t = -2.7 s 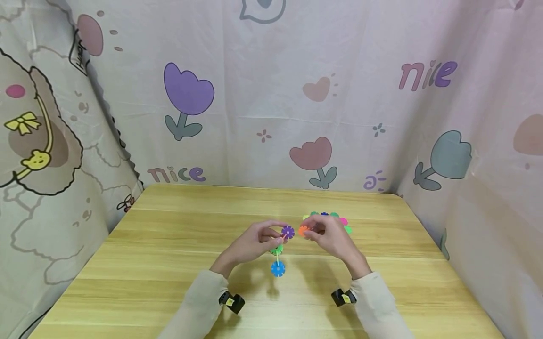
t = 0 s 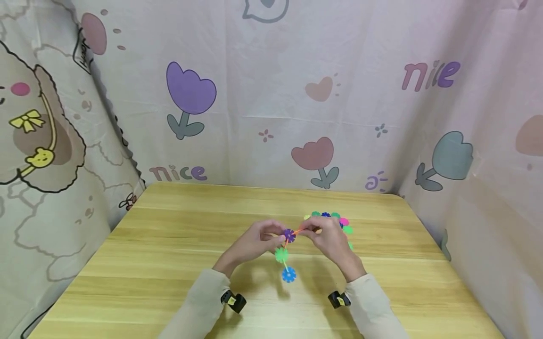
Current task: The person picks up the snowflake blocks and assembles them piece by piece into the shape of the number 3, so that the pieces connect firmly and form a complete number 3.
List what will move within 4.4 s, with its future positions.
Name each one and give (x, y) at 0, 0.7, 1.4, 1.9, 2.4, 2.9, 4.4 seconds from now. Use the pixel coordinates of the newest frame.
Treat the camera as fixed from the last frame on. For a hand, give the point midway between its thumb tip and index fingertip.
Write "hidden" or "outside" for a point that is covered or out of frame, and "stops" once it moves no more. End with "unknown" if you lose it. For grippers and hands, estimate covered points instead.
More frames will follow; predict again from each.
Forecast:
orange snowflake block: (298, 232) (282, 231) (279, 227) (278, 226) (282, 228) (285, 232) (289, 239)
light green snowflake block: (350, 246) (350, 246) (350, 246) (345, 246) (331, 235) (312, 230) (299, 235)
right hand: (293, 234) (303, 230) (340, 242) (340, 250) (326, 235) (306, 230) (292, 235)

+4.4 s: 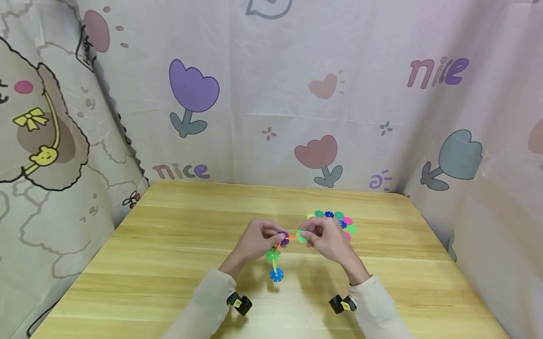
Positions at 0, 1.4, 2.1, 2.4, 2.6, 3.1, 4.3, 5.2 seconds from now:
light green snowflake block: (302, 235) (300, 233) (289, 229) stops
red snowflake block: (324, 238) (324, 238) (324, 238) (324, 238) (324, 237) (323, 240) (300, 229) (298, 229)
right hand: (295, 235) (294, 232) (318, 225) (319, 238) (317, 243) (317, 246) (296, 234) (292, 233)

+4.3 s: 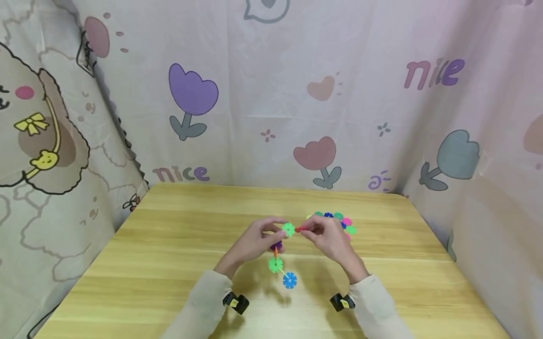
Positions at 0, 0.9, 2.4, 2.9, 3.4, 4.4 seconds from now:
multicolored snowflake block chain: (277, 253) (274, 254) (270, 258) stops
light green snowflake block: (288, 230) (288, 230) (277, 236) (274, 234) (275, 236) (273, 239)
red snowflake block: (299, 230) (297, 230) (286, 234) (283, 232) (284, 232) (284, 237)
orange snowflake block: hidden hidden hidden (314, 230) (314, 234) (291, 232)
left hand: (283, 231) (282, 232) (280, 241) (278, 239) (278, 240) (279, 244)
right hand: (295, 235) (292, 234) (296, 234) (309, 233) (309, 237) (284, 231)

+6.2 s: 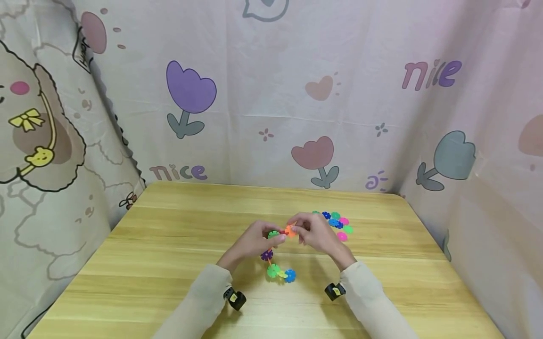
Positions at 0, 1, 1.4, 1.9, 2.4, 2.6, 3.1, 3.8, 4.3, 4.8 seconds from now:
multicolored snowflake block chain: (267, 255) (258, 255) (256, 257) (258, 255) (260, 258) (259, 257) (259, 256) (263, 253) stops
light green snowflake block: (273, 234) (262, 235) (259, 236) (262, 234) (265, 236) (265, 235) (262, 234) (266, 237) stops
orange snowflake block: (291, 231) (279, 230) (276, 230) (278, 229) (282, 233) (281, 232) (279, 229) (277, 222) stops
brown snowflake block: hidden (312, 227) (312, 227) (311, 228) (308, 227) (308, 226) (304, 224) (288, 220) stops
left hand: (281, 239) (271, 231) (267, 232) (272, 231) (275, 233) (274, 233) (272, 230) (271, 223) stops
right hand: (285, 231) (323, 225) (313, 228) (308, 230) (305, 230) (303, 228) (297, 227) (281, 225) stops

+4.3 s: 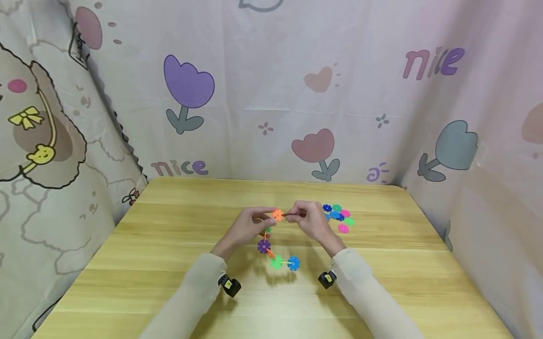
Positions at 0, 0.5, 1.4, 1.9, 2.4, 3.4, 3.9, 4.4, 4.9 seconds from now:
multicolored snowflake block chain: (265, 247) (266, 246) (263, 253) (260, 252) (255, 252) (257, 251) (260, 251) (262, 251) (257, 251)
brown snowflake block: (288, 215) (288, 213) (281, 218) (282, 220) (278, 220) (281, 221) (282, 220) (285, 220) (280, 221)
blue snowflake block: (323, 218) (323, 218) (323, 218) (325, 213) (303, 214) (291, 220) stops
right hand: (282, 220) (280, 218) (311, 209) (318, 217) (297, 213) (283, 219) stops

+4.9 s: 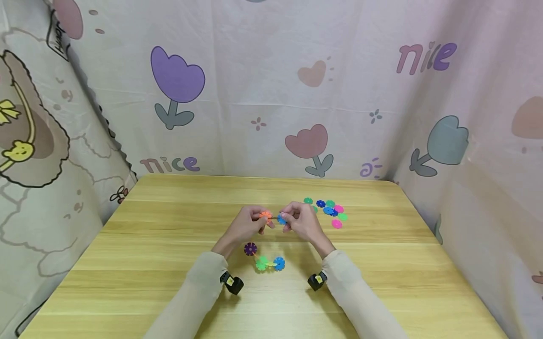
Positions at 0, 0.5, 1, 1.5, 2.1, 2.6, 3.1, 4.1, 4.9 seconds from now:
multicolored snowflake block chain: (251, 249) (251, 250) (249, 231) (252, 223) (250, 229) stops
light green snowflake block: hidden (257, 233) (253, 215) (257, 213) (259, 228) stops
red snowflake block: hidden hidden (261, 212) (266, 216) (265, 235) stops
orange snowflake block: (266, 217) (267, 217) (270, 212) (274, 221) (270, 240) stops
brown snowflake block: (274, 218) (275, 219) (278, 215) (276, 229) (269, 247) (267, 248) (269, 248) stops
blue snowflake block: (283, 219) (281, 220) (284, 220) (279, 238) (268, 252) (266, 256) (268, 256) (273, 260) (273, 257)
teal green snowflake block: (314, 210) (314, 210) (314, 210) (314, 210) (314, 210) (314, 210) (310, 212) (302, 219) (280, 229)
left hand: (265, 220) (266, 221) (261, 215) (262, 219) (260, 242) stops
right hand: (275, 217) (275, 217) (279, 218) (279, 240) (308, 210) (307, 208) (305, 214) (297, 219) (278, 231)

